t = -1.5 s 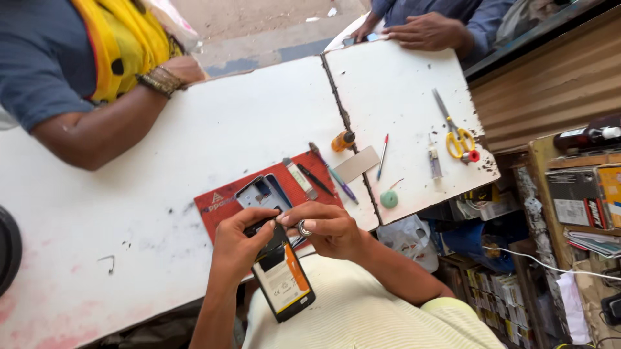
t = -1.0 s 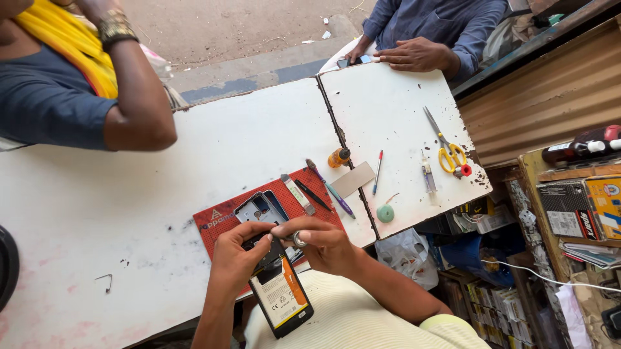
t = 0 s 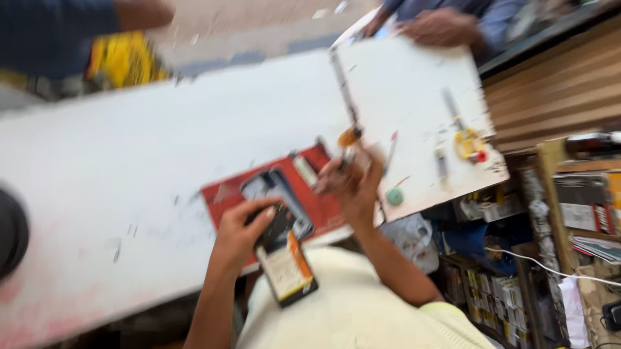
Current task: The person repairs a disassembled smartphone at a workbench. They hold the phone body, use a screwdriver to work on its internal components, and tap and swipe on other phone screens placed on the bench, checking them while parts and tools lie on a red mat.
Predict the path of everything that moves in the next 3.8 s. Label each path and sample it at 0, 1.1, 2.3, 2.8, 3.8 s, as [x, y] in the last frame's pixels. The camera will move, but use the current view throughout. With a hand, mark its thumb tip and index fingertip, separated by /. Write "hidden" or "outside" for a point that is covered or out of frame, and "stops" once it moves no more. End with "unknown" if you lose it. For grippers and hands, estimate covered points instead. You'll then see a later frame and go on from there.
opened smartphone body with exposed battery: [281, 254] [273, 261] [300, 248] stops
black precision screwdriver: [340, 167] [294, 201] [288, 210] [289, 202] [292, 202]
left hand: [273, 212]/[279, 203] [230, 231]/[256, 208] [296, 212]/[296, 186] [297, 210]/[299, 189] [298, 210]/[301, 193]
right hand: [335, 174]/[352, 158] [299, 205]/[296, 196] [302, 205]/[285, 199] [296, 203]/[285, 194] [300, 198]/[288, 193]

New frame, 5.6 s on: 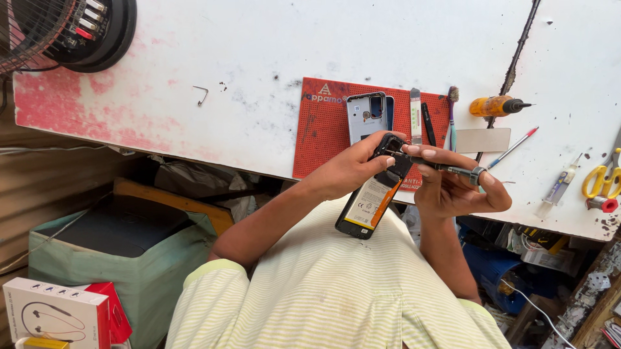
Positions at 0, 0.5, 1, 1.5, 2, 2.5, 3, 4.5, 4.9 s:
black precision screwdriver: [438, 166] [436, 166] [435, 165] [438, 165] [407, 155] [403, 157] [454, 137] [441, 172] [439, 168]
left hand: [392, 159]/[405, 142] [394, 160]/[407, 142] [393, 159]/[407, 142] [392, 159]/[405, 140] [395, 160]/[405, 150] [399, 162]/[411, 154] [398, 162]/[415, 143] stops
right hand: [425, 162]/[474, 176] [424, 163]/[473, 176] [422, 167]/[471, 177] [422, 165]/[471, 177] [406, 161]/[403, 147] [409, 161]/[400, 146] [435, 147]/[454, 121] [430, 168]/[482, 187] [434, 168]/[481, 184]

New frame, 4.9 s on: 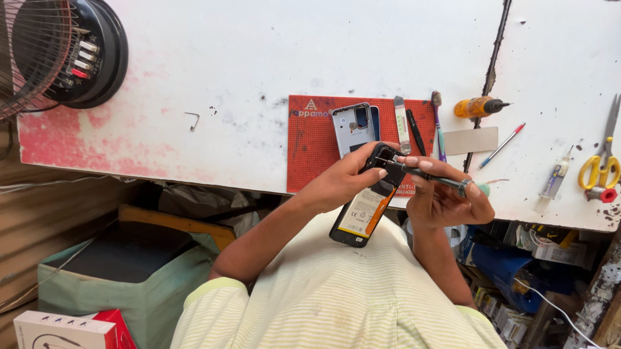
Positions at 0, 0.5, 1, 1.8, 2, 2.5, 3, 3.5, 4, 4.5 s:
opened smartphone body with exposed battery: [368, 196] [369, 196] [371, 197] [375, 202] [374, 202] [371, 200] [369, 201] [340, 195] [341, 193] [345, 190]
black precision screwdriver: [425, 174] [417, 177] [421, 180] [425, 185] [423, 187] [423, 182] [417, 172] [425, 155] [411, 157] [381, 162]
left hand: [385, 172]/[400, 150] [384, 171]/[397, 151] [385, 173]/[398, 150] [390, 179]/[402, 155] [391, 179]/[405, 154] [390, 177]/[403, 153] [384, 176]/[397, 155] [328, 169]/[337, 143] [327, 160]/[335, 143] [327, 154]/[343, 138]
right hand: [420, 175]/[467, 187] [416, 187]/[461, 192] [427, 186]/[470, 193] [428, 192]/[474, 198] [428, 192]/[467, 198] [434, 189]/[469, 193] [414, 181]/[459, 179] [416, 157]/[451, 153] [403, 162]/[433, 158] [382, 166]/[382, 156]

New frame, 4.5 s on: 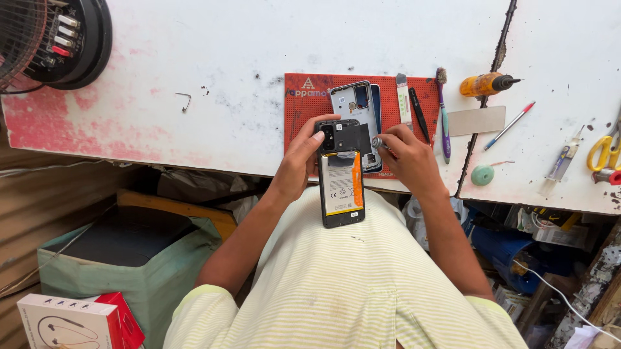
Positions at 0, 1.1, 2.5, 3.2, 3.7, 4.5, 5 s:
opened smartphone body with exposed battery: [340, 174] [359, 172] stops
black precision screwdriver: [378, 143] [365, 146] [407, 139] [402, 142] [406, 145] [405, 148] [387, 158]
left hand: [320, 135]/[338, 119] [349, 135]/[377, 122] [355, 131]/[386, 125] [354, 130]/[380, 132] [357, 133]/[383, 131] [356, 136]/[383, 132] [352, 132]/[385, 144]
right hand: [379, 148]/[379, 137] [367, 154]/[361, 140] [414, 135]/[455, 135] [407, 140]/[447, 142] [411, 143]/[451, 147] [409, 145]/[449, 150] [389, 163]/[425, 165]

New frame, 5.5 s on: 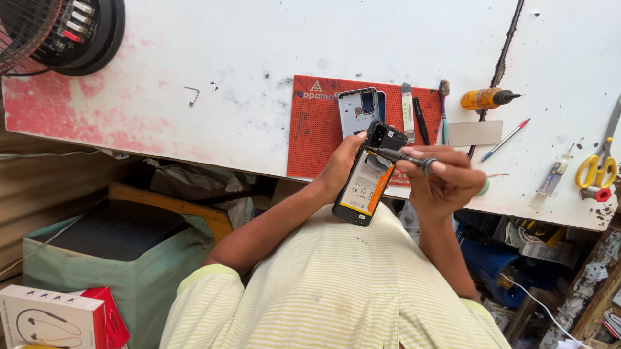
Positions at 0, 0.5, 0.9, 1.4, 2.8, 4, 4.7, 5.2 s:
opened smartphone body with exposed battery: [370, 174] [369, 175] [368, 176] [366, 176] [328, 174] [349, 180] stops
black precision screwdriver: [401, 157] [399, 153] [397, 153] [396, 151] [376, 157] [430, 143] [403, 174] [398, 173]
left hand: [362, 133]/[392, 152] [362, 134]/[389, 152] [361, 136]/[389, 150] [360, 136]/[385, 145] [316, 154]/[318, 122] [349, 164]/[351, 124] [353, 167]/[355, 130] [351, 166]/[355, 129]
right hand: [402, 164]/[442, 164] [389, 158]/[432, 155] [392, 155]/[430, 153] [384, 154]/[426, 151] [377, 164]/[381, 154] [414, 150]/[460, 121] [394, 169]/[443, 175] [407, 177]/[436, 178]

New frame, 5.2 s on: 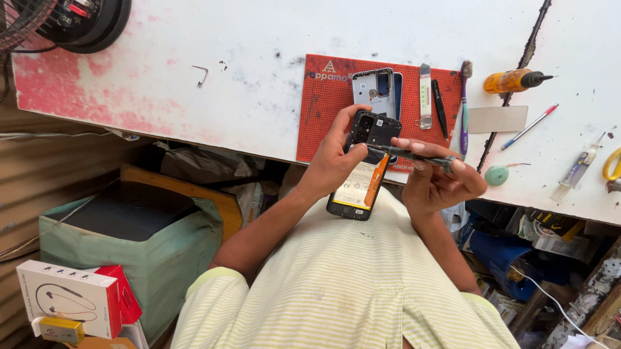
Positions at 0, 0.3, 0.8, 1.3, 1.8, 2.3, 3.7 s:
opened smartphone body with exposed battery: [364, 165] [364, 165] [364, 165] [367, 165] [365, 157] [365, 151] [347, 137]
black precision screwdriver: [413, 156] [413, 157] [409, 157] [405, 158] [406, 148] [411, 133] [475, 103]
left hand: [364, 149]/[368, 109] [363, 147]/[368, 107] [363, 146]/[367, 106] [365, 148]/[372, 107] [369, 132]/[376, 96] [368, 125]/[374, 87] [356, 93]/[349, 73]
right hand: [422, 161]/[454, 162] [423, 160]/[454, 163] [411, 165]/[449, 160] [403, 167]/[431, 163] [389, 155]/[425, 151] [404, 138]/[432, 135] [478, 114]/[498, 92]

